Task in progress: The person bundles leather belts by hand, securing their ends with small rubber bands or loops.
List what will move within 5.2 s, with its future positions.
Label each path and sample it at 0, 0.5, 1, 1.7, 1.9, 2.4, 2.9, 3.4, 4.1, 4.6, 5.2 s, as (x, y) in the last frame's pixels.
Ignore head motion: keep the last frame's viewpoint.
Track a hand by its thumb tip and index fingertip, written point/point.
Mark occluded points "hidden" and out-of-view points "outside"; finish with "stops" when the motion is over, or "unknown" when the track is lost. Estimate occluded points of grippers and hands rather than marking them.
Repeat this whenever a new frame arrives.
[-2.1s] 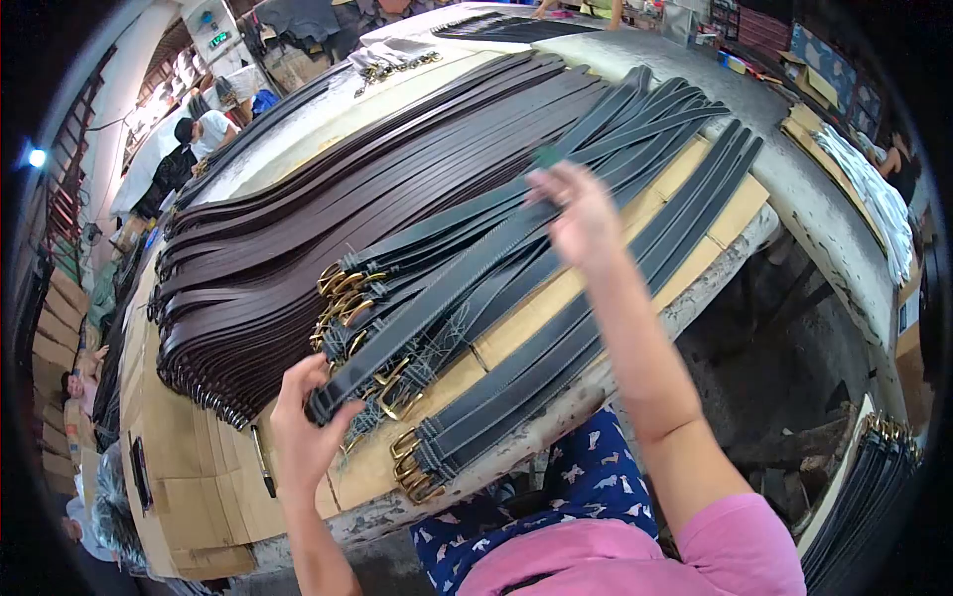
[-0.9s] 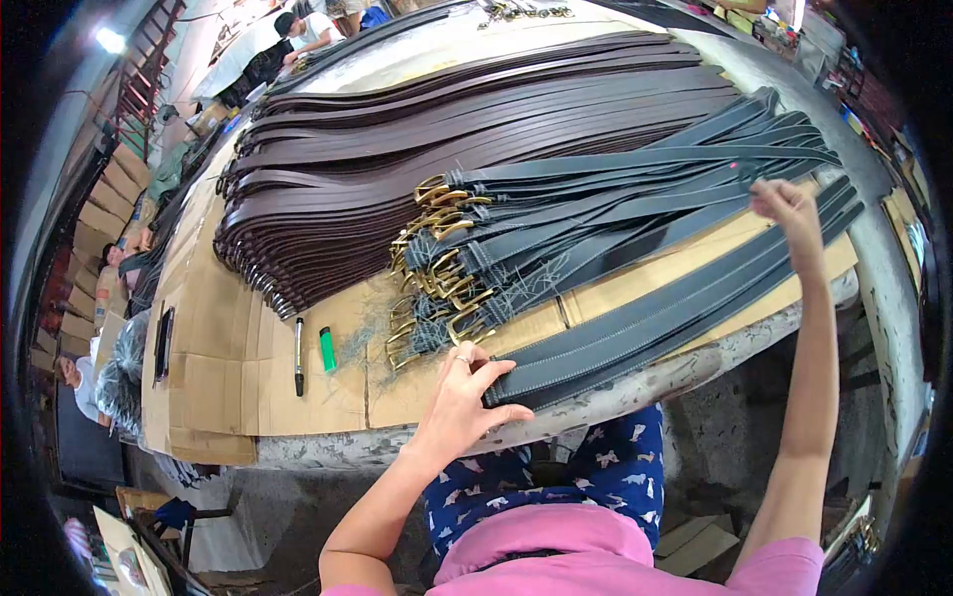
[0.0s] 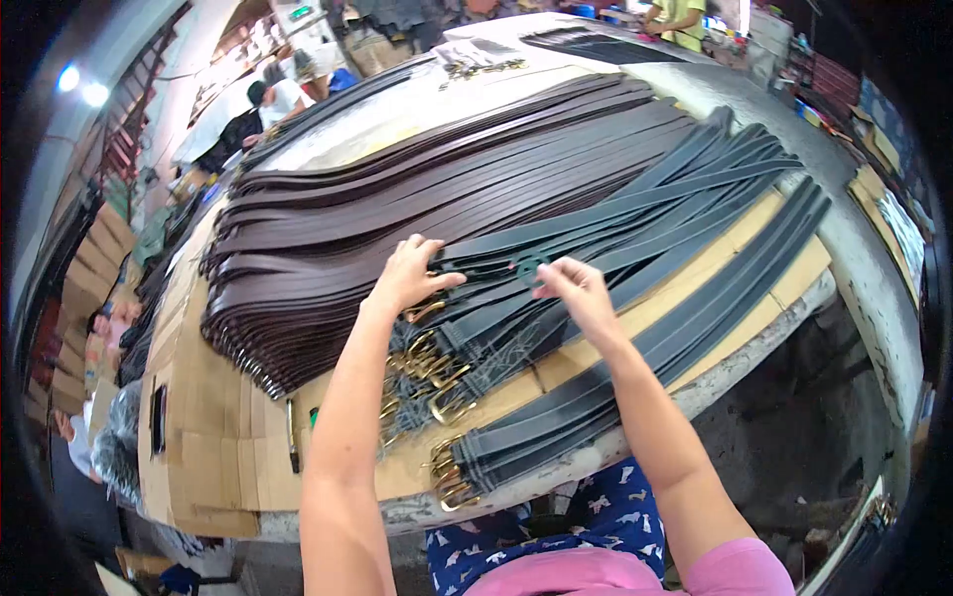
green thread snips: (530, 268) (549, 255) (557, 250) (547, 263) (515, 274) (414, 306) (408, 319) (408, 318) (395, 340) (399, 335) (391, 349)
dark teal belt with brass buckle: (603, 213) (611, 212) (613, 212) (587, 255) (567, 262) (575, 257) (565, 259) (563, 264) (558, 271) stops
left hand: (459, 281)/(438, 242) (468, 288)/(436, 254) (464, 284)/(441, 267) (439, 353)/(409, 311) (411, 357)/(379, 316) (398, 316)/(395, 313) (388, 325)/(386, 328) (380, 326)/(379, 327) (389, 356)/(385, 352) stops
right hand: (541, 266)/(538, 278) (562, 258)/(556, 269) (573, 251)/(566, 265) (565, 260)/(557, 271) (527, 275)/(522, 282) (422, 311)/(435, 316) (413, 322)/(428, 320) (412, 320)/(427, 319) (404, 339)/(417, 337) (405, 336)/(419, 334) (401, 354)/(416, 350)

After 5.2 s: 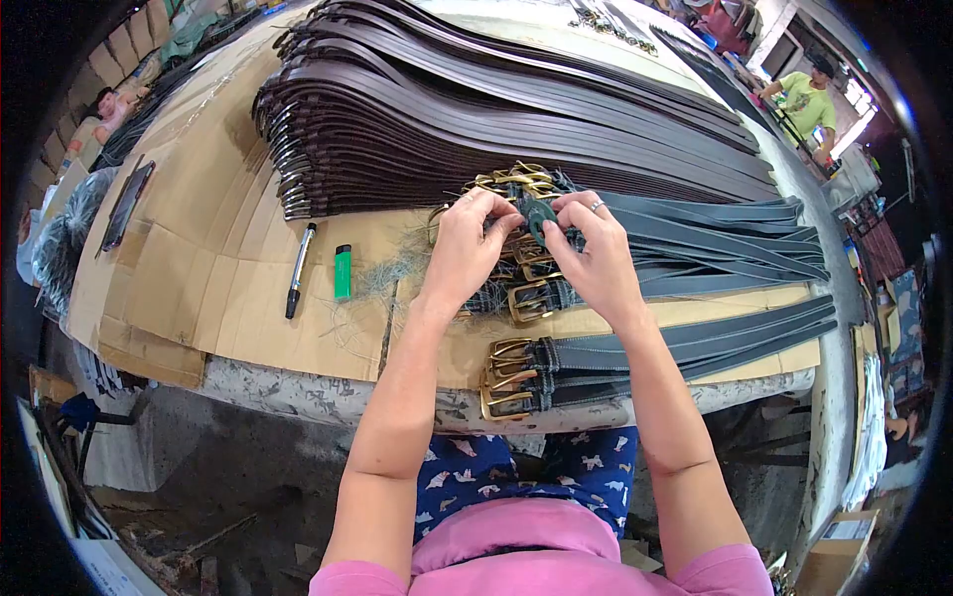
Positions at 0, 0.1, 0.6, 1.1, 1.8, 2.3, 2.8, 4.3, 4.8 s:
green thread snips: (538, 216) (537, 218) (540, 218) (582, 203) (577, 216) (569, 217) (559, 219) (530, 199) (524, 198)
dark teal belt with brass buckle: (682, 237) (681, 238) (683, 239) (702, 236) (707, 239) (706, 240) (705, 242) (680, 236) (675, 238)
left hand: (515, 220)/(509, 214) (516, 220)/(508, 214) (513, 215)/(506, 209) (526, 209)/(536, 202) (526, 217)/(531, 208) (523, 216)/(534, 206) (522, 220)/(528, 211) (499, 203)/(501, 200) (503, 203)/(502, 197)
right hand: (549, 226)/(567, 230) (548, 228)/(566, 233) (550, 227)/(566, 230) (594, 215)/(592, 221) (584, 225)/(589, 231) (581, 228)/(588, 235) (571, 231)/(580, 238) (540, 193)/(554, 201) (529, 193)/(550, 203)

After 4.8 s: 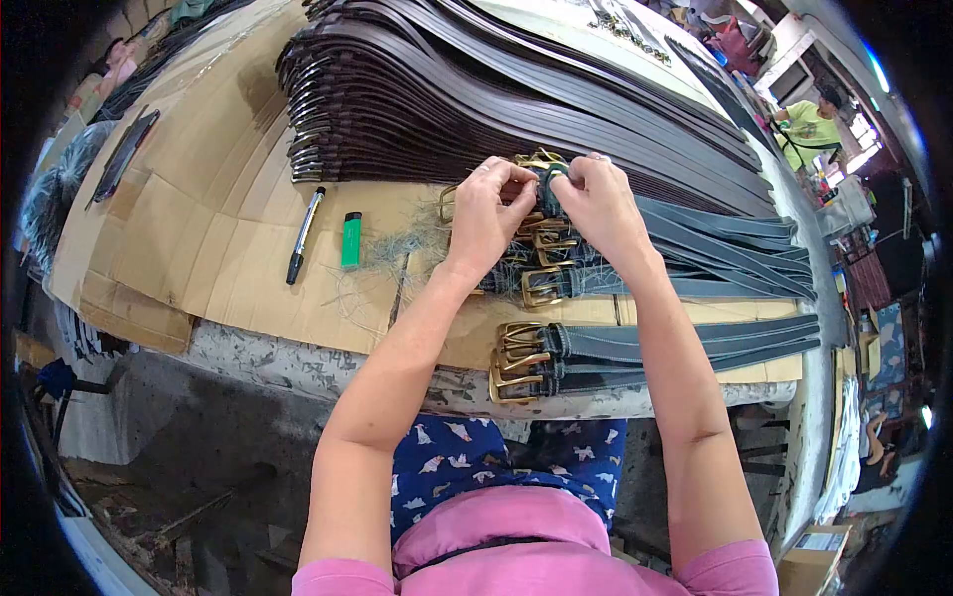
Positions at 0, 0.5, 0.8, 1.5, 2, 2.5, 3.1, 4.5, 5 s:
green thread snips: (552, 183) (579, 167) (618, 166) (639, 161) (607, 174) (608, 177) (609, 181) (576, 187) (569, 189)
dark teal belt with brass buckle: (692, 238) (703, 236) (723, 243) (737, 245) (725, 255) (726, 258) (726, 258) (719, 255) (717, 254)
left hand: (530, 185)/(529, 179) (533, 214)/(534, 184) (543, 211)/(550, 179) (557, 144)/(556, 143) (561, 188)/(551, 175) (559, 180)/(559, 175) (555, 188)/(553, 182) (545, 167)/(533, 175) (542, 167)/(529, 176)
right hand: (559, 178)/(576, 191) (588, 165)/(598, 177) (628, 172)/(631, 182) (651, 172)/(641, 181) (620, 178)/(605, 195) (621, 181)/(604, 194) (619, 183)/(605, 198) (583, 193)/(586, 206) (577, 192)/(584, 205)

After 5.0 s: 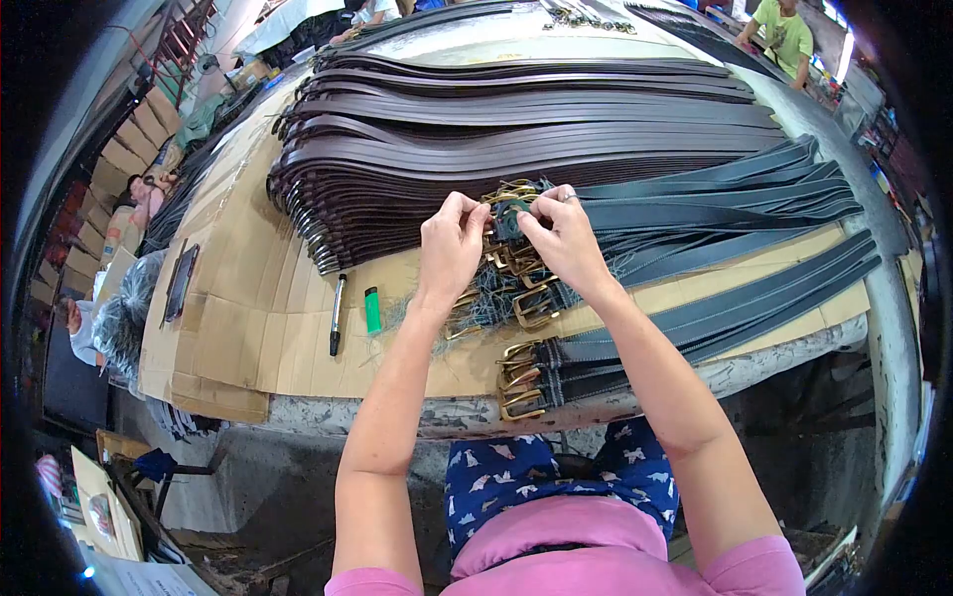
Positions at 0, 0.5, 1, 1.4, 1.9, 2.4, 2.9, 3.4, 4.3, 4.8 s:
green thread snips: (514, 215) (535, 206) (541, 204) (538, 203) (533, 210) (531, 213) (521, 231) (527, 225) (540, 225) (581, 201)
left hand: (482, 206)/(478, 217) (504, 245)/(500, 229) (504, 242)/(504, 236) (507, 232)/(497, 231) (502, 226)/(502, 232) (499, 225)/(500, 230) (486, 223)/(491, 229) (473, 222)/(474, 221) (513, 226)/(504, 227) (525, 240)/(509, 210)
right hand: (520, 216)/(535, 223) (548, 202)/(550, 215) (553, 200)/(546, 211) (549, 205)/(547, 214) (544, 211)/(549, 216) (540, 211)/(550, 221) (530, 231)/(537, 238) (540, 223)/(546, 234) (552, 230)/(559, 238) (595, 202)/(583, 211)

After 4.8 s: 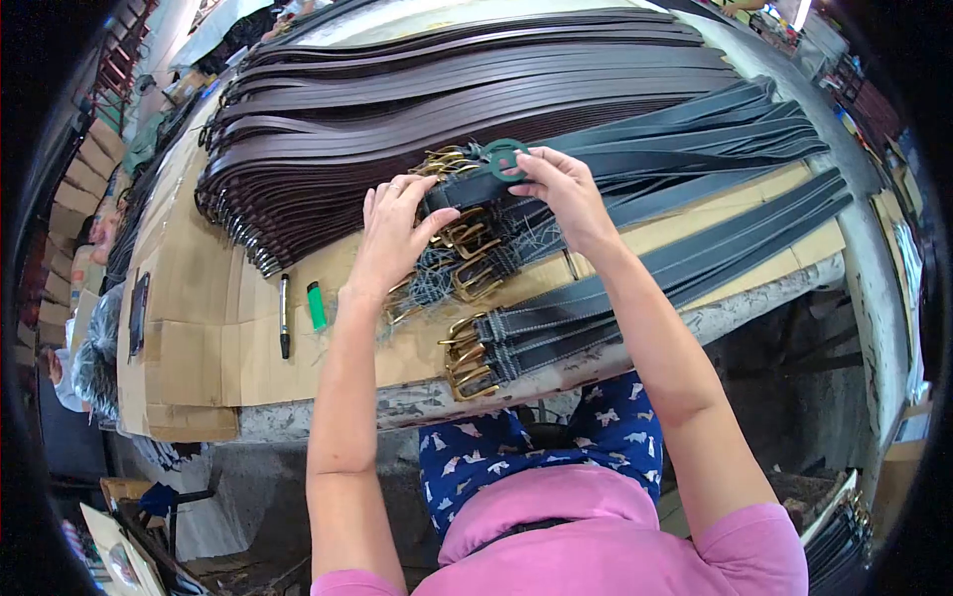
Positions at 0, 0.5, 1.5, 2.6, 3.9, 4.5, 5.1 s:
green thread snips: (505, 159) (641, 133) (770, 191) (780, 302) (497, 149) (460, 182) (454, 184)
dark teal belt with brass buckle: (640, 156) (674, 180) (649, 274) (673, 253) stops
dark teal belt with brass buckle: hidden hidden (624, 151) (624, 151) (641, 151) stops
left hand: (451, 210)/(432, 180) (438, 246)/(449, 219) (498, 340)/(463, 295) (477, 250)/(468, 237) (461, 212)/(444, 214) (442, 202)/(436, 204) (439, 197)/(431, 199)
right hand: (520, 157)/(510, 170) (656, 144)/(644, 145) (775, 189)/(769, 188) (791, 304)/(794, 298) (512, 155)/(513, 172) (469, 185)/(488, 187) (464, 190)/(482, 189)

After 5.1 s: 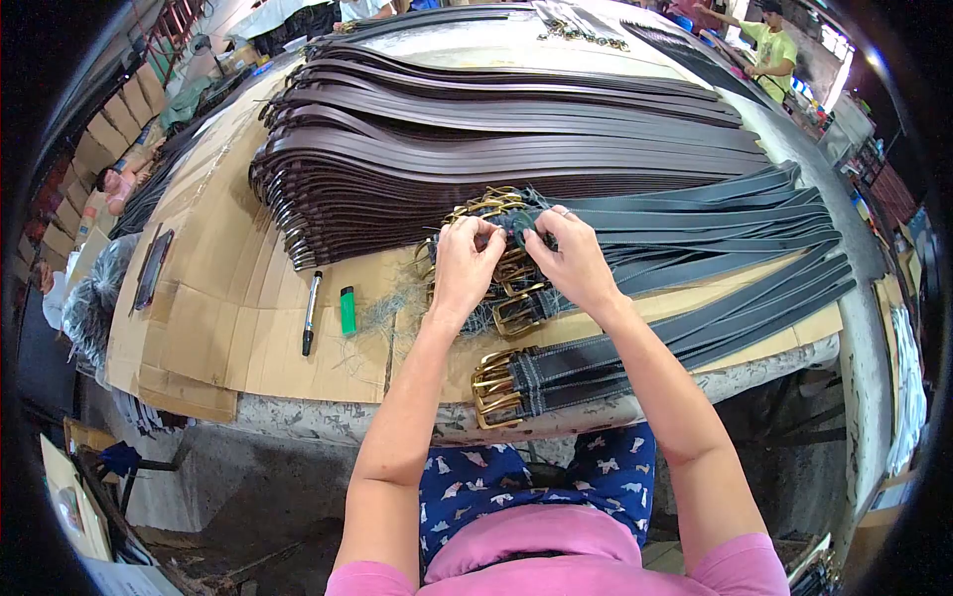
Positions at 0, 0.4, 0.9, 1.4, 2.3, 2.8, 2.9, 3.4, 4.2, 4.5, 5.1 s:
green thread snips: (521, 225) (518, 226) (551, 198) (541, 212) (545, 211) (553, 222) (552, 222) (545, 226) (547, 218) (517, 215) (511, 213)
left hand: (501, 234)/(491, 234) (502, 232)/(492, 233) (507, 205)/(496, 198) (518, 202)/(508, 205) (488, 196)/(485, 191) (517, 221)/(522, 218) (520, 223)/(524, 220) (517, 230)/(516, 225) (493, 211)/(489, 209) stops
right hand: (529, 233)/(545, 236) (529, 233)/(545, 235) (560, 198)/(569, 212) (547, 215)/(557, 220) (552, 216)/(560, 221) (563, 228)/(569, 231) (562, 229)/(568, 232) (556, 236)/(565, 243) (553, 225)/(563, 230) (524, 214)/(540, 220) (517, 216)/(532, 222)

